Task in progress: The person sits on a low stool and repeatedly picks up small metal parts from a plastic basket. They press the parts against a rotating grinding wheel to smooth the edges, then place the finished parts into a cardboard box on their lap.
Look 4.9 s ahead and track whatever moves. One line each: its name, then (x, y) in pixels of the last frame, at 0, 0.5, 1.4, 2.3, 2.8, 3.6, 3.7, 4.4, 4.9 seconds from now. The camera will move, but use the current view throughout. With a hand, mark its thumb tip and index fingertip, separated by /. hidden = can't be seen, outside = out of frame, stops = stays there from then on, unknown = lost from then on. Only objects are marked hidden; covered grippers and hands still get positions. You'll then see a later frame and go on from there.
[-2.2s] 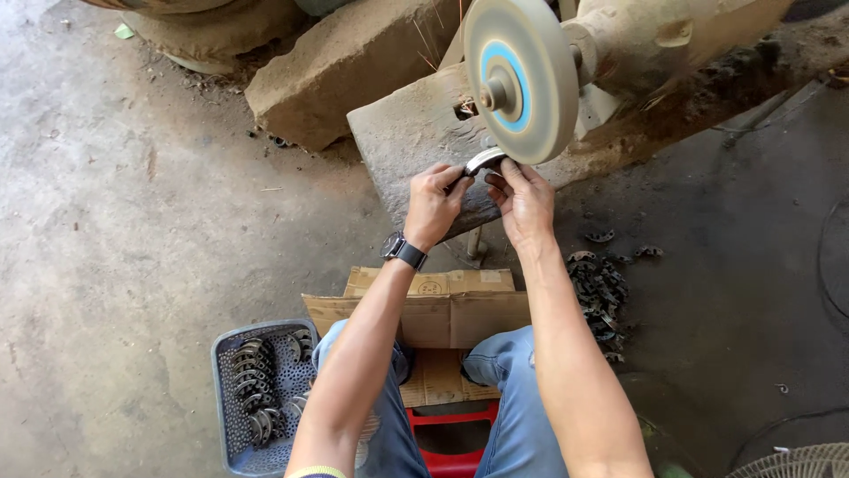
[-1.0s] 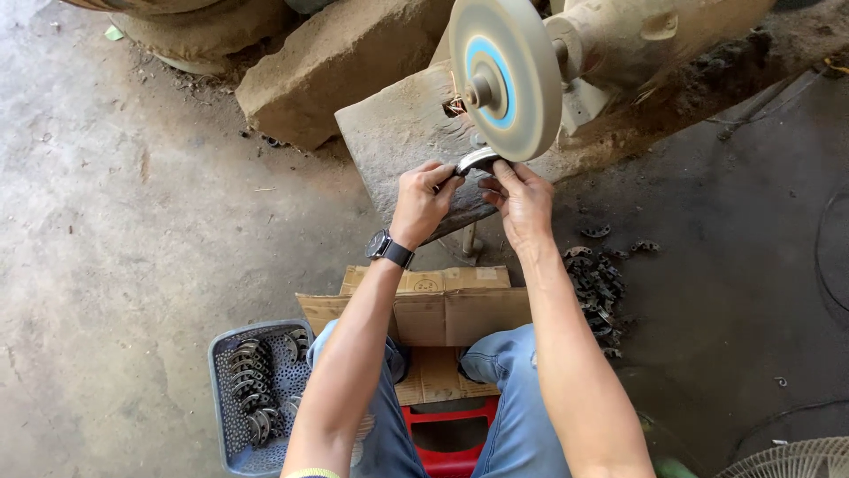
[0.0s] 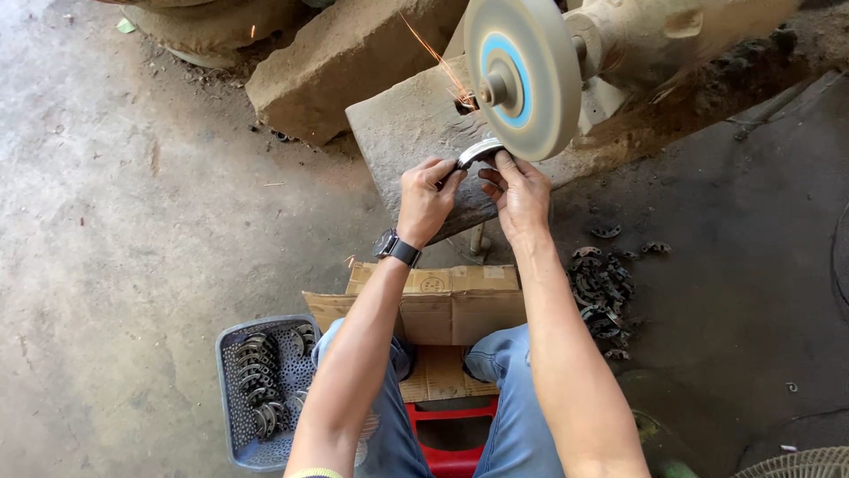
curved metal clutch shoe: (480, 151) (479, 159) (524, 162) (493, 158) (515, 157) (478, 163) (474, 169) (451, 301) (333, 304)
left hand: (461, 172)/(459, 163) (456, 172)/(455, 161) (507, 165)/(508, 166) (486, 182)/(491, 184) (481, 168)/(492, 151) (453, 183)/(453, 170) (449, 198)/(449, 191) (452, 340)/(453, 315) (352, 345)/(338, 328)
right hand: (501, 155)/(495, 149) (496, 165)/(488, 157) (549, 171)/(537, 171) (514, 149)/(507, 145) (536, 161)/(525, 156) (505, 160)/(494, 155) (496, 163)/(487, 161) (458, 278)/(450, 276) (421, 275)/(414, 273)

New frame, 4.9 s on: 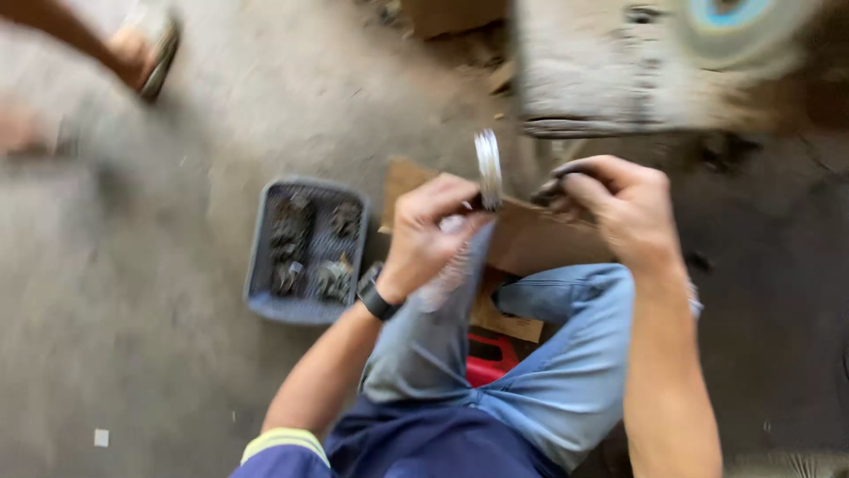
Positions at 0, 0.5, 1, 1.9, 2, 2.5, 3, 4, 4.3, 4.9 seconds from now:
curved metal clutch shoe: (488, 170) (234, 255) (308, 265) hidden hidden hidden hidden hidden hidden hidden
curved metal clutch shoe: hidden hidden hidden hidden hidden hidden hidden (752, 237) (692, 248) hidden
left hand: (487, 218)/(485, 195) (277, 269)/(263, 264) (325, 288)/(326, 287) (311, 257)/(303, 250) (323, 231)/(314, 222) (583, 232)/(602, 214) (707, 283)/(720, 271) (691, 250)/(701, 234) (664, 219)/(673, 201) (656, 254)/(666, 238)
right hand: (569, 178)/(559, 176) (358, 212)/(352, 206) (369, 239)/(364, 233) (381, 216)/(372, 213) (392, 207)/(382, 203) (722, 226)/(719, 219) (622, 317)/(619, 317) (765, 246)/(765, 226) (688, 242)/(689, 243) (599, 268)/(606, 273)

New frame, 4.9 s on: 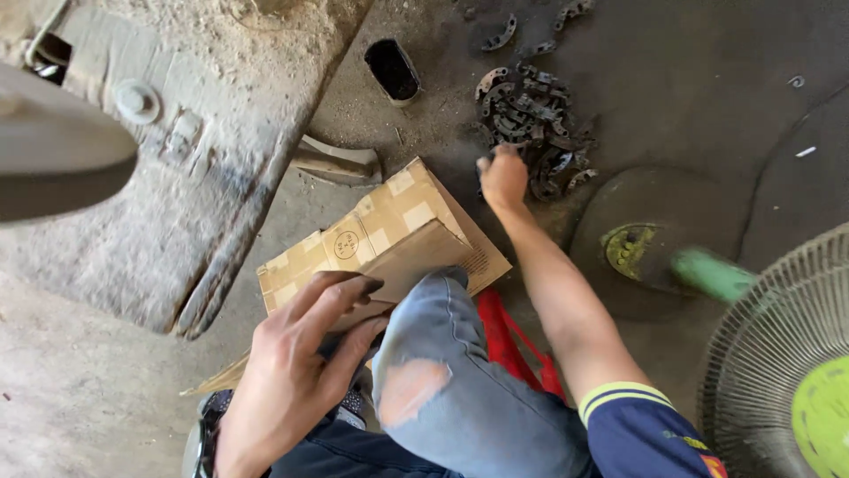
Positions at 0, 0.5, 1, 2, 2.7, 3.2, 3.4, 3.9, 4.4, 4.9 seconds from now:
curved metal clutch shoe: hidden (471, 151) (274, 317) (194, 126) (162, 146) (156, 139) (165, 144) (165, 137) (143, 155) (159, 137)
left hand: (373, 330)/(369, 289) (351, 356)/(350, 315) (250, 401)/(214, 379) (154, 175)/(136, 160) (133, 178)/(125, 163) (119, 167)/(114, 159) (123, 170)/(111, 162) (127, 166)/(114, 156) (119, 201)/(108, 188) (142, 174)/(135, 161)
right hand: (484, 156)/(496, 151) (482, 134)/(479, 129) (313, 289)/(271, 231) (248, 103)/(235, 94) (211, 119)/(202, 112) (216, 119)/(203, 113) (217, 119)/(204, 113) (218, 114)/(205, 106) (185, 131)/(174, 126) (209, 101)/(201, 94)

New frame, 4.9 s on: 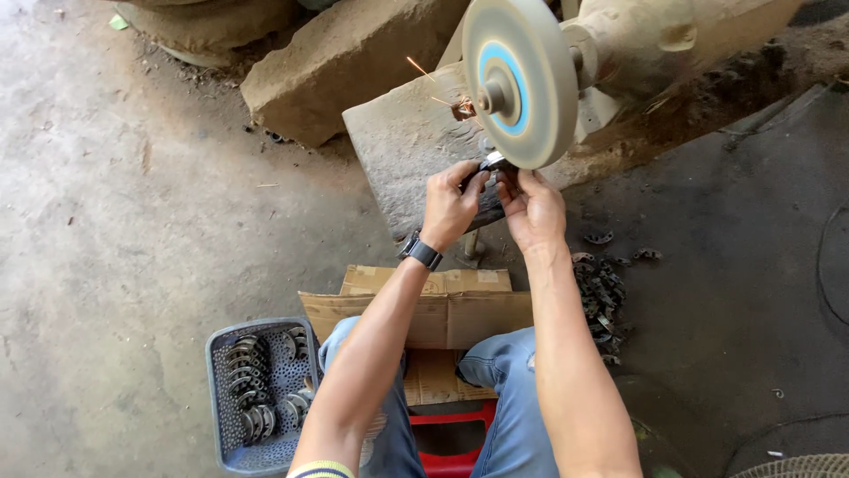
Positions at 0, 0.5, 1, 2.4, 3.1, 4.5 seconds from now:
left hand: (485, 174)/(483, 166) (482, 173)/(479, 166) (484, 176)/(483, 163) (476, 189)/(473, 184) (480, 183)/(477, 173) (470, 189)/(468, 181)
right hand: (528, 164)/(518, 156) (523, 162)/(516, 155) (527, 166)/(515, 159) (514, 162)/(507, 155) (519, 162)/(510, 155) (505, 167)/(500, 159)

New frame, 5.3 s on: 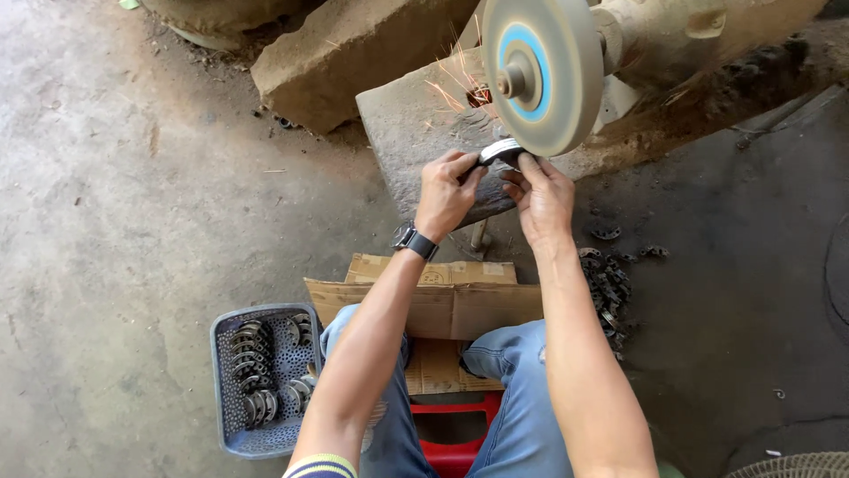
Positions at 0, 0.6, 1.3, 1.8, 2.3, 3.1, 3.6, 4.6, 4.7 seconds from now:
left hand: (483, 169)/(481, 157) (471, 175)/(473, 168) (476, 171)/(474, 161) (476, 170)/(475, 156) (467, 171)/(465, 160) (472, 171)/(469, 158) (462, 169)/(461, 156) (477, 168)/(475, 157) (474, 169)/(472, 157)
right hand: (522, 158)/(517, 150) (514, 161)/(507, 152) (515, 153)/(510, 146) (519, 152)/(513, 145) (508, 154)/(501, 147) (510, 152)/(503, 147) (504, 154)/(496, 149) (516, 158)/(509, 151) (517, 158)/(509, 152)

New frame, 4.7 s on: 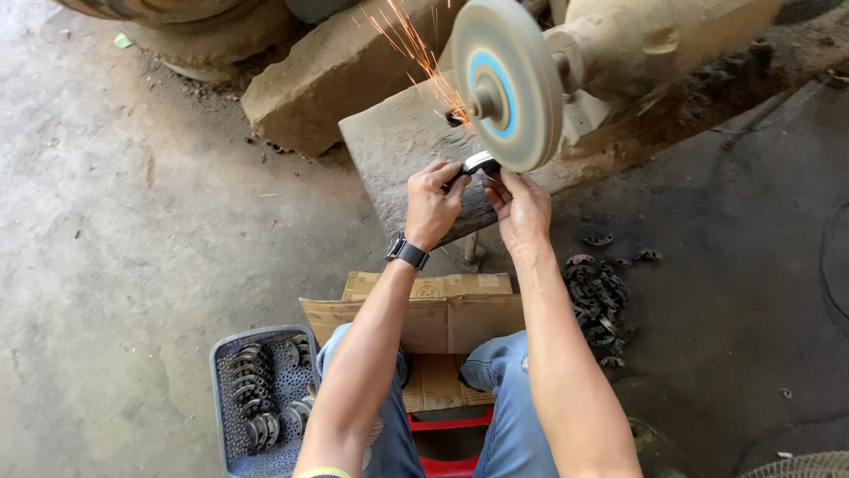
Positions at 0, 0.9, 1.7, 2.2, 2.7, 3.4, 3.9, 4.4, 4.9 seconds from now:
curved metal clutch shoe: (479, 161) (504, 168) (499, 198) (455, 312) (468, 408) (496, 338) (489, 328) stops
left hand: (466, 178)/(464, 167) (497, 193)/(493, 197) (479, 218)/(477, 212) (441, 354)/(436, 349) (462, 454)/(460, 431) (501, 384)/(505, 367) (494, 366)/(493, 358) stops
right hand: (508, 166)/(501, 161) (532, 162)/(527, 158) (516, 196)/(503, 196) (473, 302)/(463, 306) (490, 390)/(476, 378) (509, 318)/(490, 315) (501, 310)/(484, 316) stops

